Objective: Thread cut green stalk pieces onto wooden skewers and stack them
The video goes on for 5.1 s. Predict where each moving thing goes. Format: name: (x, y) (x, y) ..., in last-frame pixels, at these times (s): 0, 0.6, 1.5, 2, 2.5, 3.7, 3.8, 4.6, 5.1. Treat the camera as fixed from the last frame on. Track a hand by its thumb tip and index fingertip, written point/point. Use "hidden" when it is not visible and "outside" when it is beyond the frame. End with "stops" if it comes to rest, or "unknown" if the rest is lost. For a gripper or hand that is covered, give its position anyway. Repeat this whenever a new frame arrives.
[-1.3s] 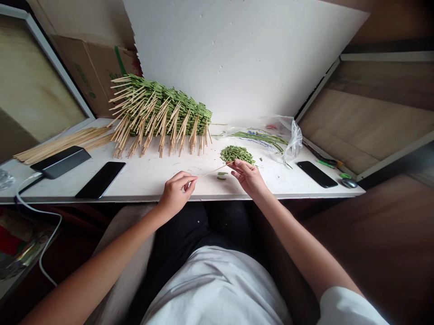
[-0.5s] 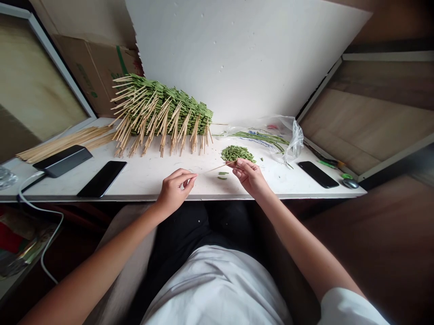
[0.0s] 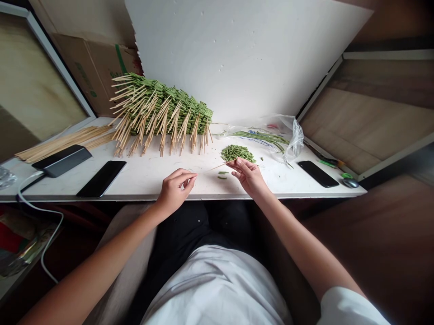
cut green stalk piece: (227, 163) (228, 163) (225, 165) (212, 175) (207, 172) stops
cut green stalk piece: (222, 177) (222, 177) (222, 177) (222, 177) (222, 178) (230, 163) (230, 163) (229, 164) (227, 165)
right hand: (238, 159)/(235, 161) (239, 160)/(235, 161) (230, 165)/(230, 165) (215, 176)/(214, 176) (219, 177)/(219, 177) (238, 159)/(237, 159) (238, 160)/(237, 159) (238, 161)/(238, 161) (234, 163)/(235, 163)

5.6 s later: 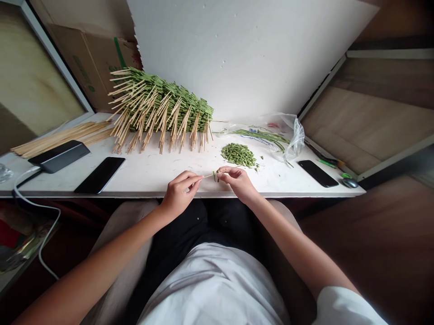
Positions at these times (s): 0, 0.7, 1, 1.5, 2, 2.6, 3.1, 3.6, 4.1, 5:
thin wooden skewer: (207, 176) (199, 167) (200, 168) (201, 168) (202, 168) (203, 169) (203, 170) (203, 170) (203, 171) (205, 175)
cut green stalk piece: (214, 175) (203, 168) (204, 169) (206, 169) (206, 170) (207, 171) (207, 171) (207, 172) (208, 171) (212, 174)
cut green stalk piece: (217, 175) (205, 168) (206, 169) (208, 169) (208, 170) (209, 171) (209, 171) (209, 172) (209, 171) (213, 175)
cut green stalk piece: (223, 170) (223, 170) (226, 166) (231, 160) (231, 160) (229, 160) (230, 160) (229, 160) (229, 161) (215, 174)
left hand: (199, 181)/(207, 178) (191, 173)/(196, 171) (192, 173)/(196, 172) (192, 174)/(197, 172) (194, 175)/(198, 173) (193, 175)/(198, 173) (193, 176)/(198, 174) (193, 176)/(199, 174) (194, 177)/(200, 175) (199, 179)/(204, 177)
right hand: (217, 176)/(218, 176) (224, 169)/(222, 170) (226, 166)/(225, 167) (236, 157)/(233, 157) (238, 157)/(236, 155) (237, 157)/(234, 155) (236, 159)/(237, 157) (235, 159)/(236, 158) (237, 157)/(235, 159) (217, 171)/(216, 172)

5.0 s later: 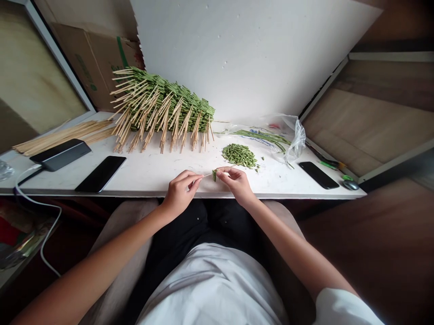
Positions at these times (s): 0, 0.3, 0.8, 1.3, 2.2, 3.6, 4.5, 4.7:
thin wooden skewer: (206, 175) (201, 167) (203, 169) (204, 170) (204, 171) (206, 178) (189, 167) (190, 166)
cut green stalk piece: (213, 174) (206, 168) (206, 170) (207, 172) (207, 172) (212, 176) (192, 169) (193, 167)
cut green stalk piece: (214, 175) (207, 168) (208, 170) (209, 172) (209, 173) (214, 177) (193, 169) (194, 167)
cut green stalk piece: (216, 174) (211, 167) (211, 168) (212, 170) (212, 171) (216, 176) (195, 168) (196, 167)
cut green stalk piece: (223, 172) (223, 172) (233, 160) (229, 162) (228, 163) (218, 175) (197, 167) (198, 167)
left hand: (200, 179)/(205, 177) (194, 174)/(198, 171) (193, 175)/(198, 172) (194, 176)/(199, 174) (194, 177)/(199, 175) (198, 180)/(205, 178) (181, 169)/(184, 169) (182, 168)/(185, 168)
right hand: (218, 171)/(217, 173) (223, 169)/(221, 169) (235, 159)/(233, 159) (238, 157)/(235, 159) (237, 157)/(234, 160) (220, 171)/(219, 175) (266, 139)/(262, 135) (264, 139)/(262, 137)

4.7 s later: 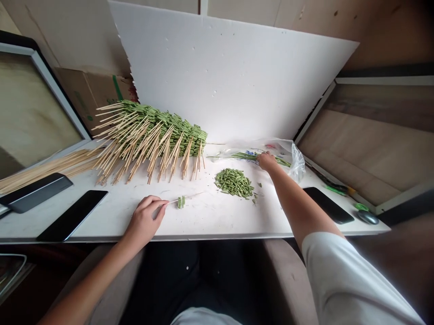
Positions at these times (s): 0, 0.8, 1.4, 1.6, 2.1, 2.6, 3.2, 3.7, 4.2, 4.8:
thin wooden skewer: (175, 200) (174, 200) (132, 221) stops
cut green stalk piece: (178, 202) (177, 201) (164, 205) (164, 205) (164, 205) (164, 205) hidden hidden hidden hidden
cut green stalk piece: (180, 202) (179, 201) (167, 204) (167, 204) (167, 204) (167, 204) hidden hidden hidden hidden
cut green stalk piece: (182, 202) (181, 201) (169, 204) (169, 204) (169, 204) (169, 204) hidden hidden hidden hidden
cut green stalk piece: (184, 201) (183, 200) (172, 203) (172, 203) (172, 203) (172, 203) hidden hidden hidden hidden
long green stalk: (260, 158) (269, 135) (290, 79) (247, 92) (173, 158) (167, 217) (164, 199) (170, 212) (159, 240) (160, 243)
left hand: (165, 205)/(169, 204) (164, 204)/(169, 203) (156, 197)/(159, 195) (150, 176)/(162, 170) (136, 161)/(148, 170) (164, 183)/(172, 188) (178, 188)/(179, 192) (187, 203)/(189, 200) (193, 205)/(197, 206) (203, 224)/(200, 227)

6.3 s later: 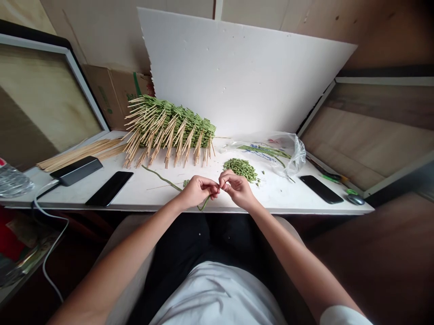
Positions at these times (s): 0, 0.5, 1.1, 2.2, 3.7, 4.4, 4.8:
long green stalk: (189, 196) (186, 194) (182, 190) (177, 187) (179, 187) (180, 186) (174, 184)
left hand: (223, 188)/(220, 192) (217, 180)/(218, 172) (223, 187)/(221, 181) (216, 177)/(219, 176) (221, 188)/(220, 190) (223, 190)/(218, 194) (215, 178)/(218, 177)
right hand: (220, 183)/(220, 186) (220, 186)/(225, 185) (225, 176)/(224, 177) (225, 176)/(225, 177) (219, 185)/(220, 187) (222, 184)/(223, 187) (219, 182)/(222, 182)

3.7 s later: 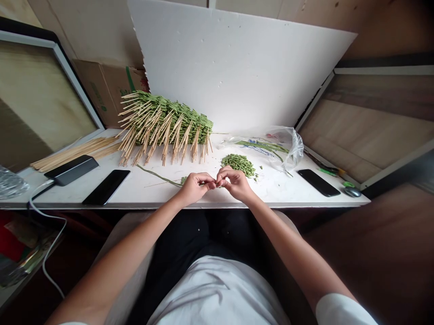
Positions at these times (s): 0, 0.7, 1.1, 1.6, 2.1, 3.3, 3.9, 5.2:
long green stalk: (176, 184) (177, 183) (171, 181) (169, 182) (170, 181) (169, 177) (174, 180) (175, 183)
left hand: (218, 184)/(218, 186) (220, 186)/(216, 190) (212, 174)/(215, 173) (211, 177)/(215, 175) (214, 180)/(214, 172) (209, 175)/(214, 175) (212, 177)/(212, 176) (214, 183)/(215, 187)
right hand: (216, 181)/(217, 184) (219, 180)/(220, 183) (217, 179)/(220, 179) (223, 186)/(222, 178) (217, 182)/(215, 175) (218, 180)/(220, 178) (215, 176)/(215, 175) (221, 178)/(220, 181)

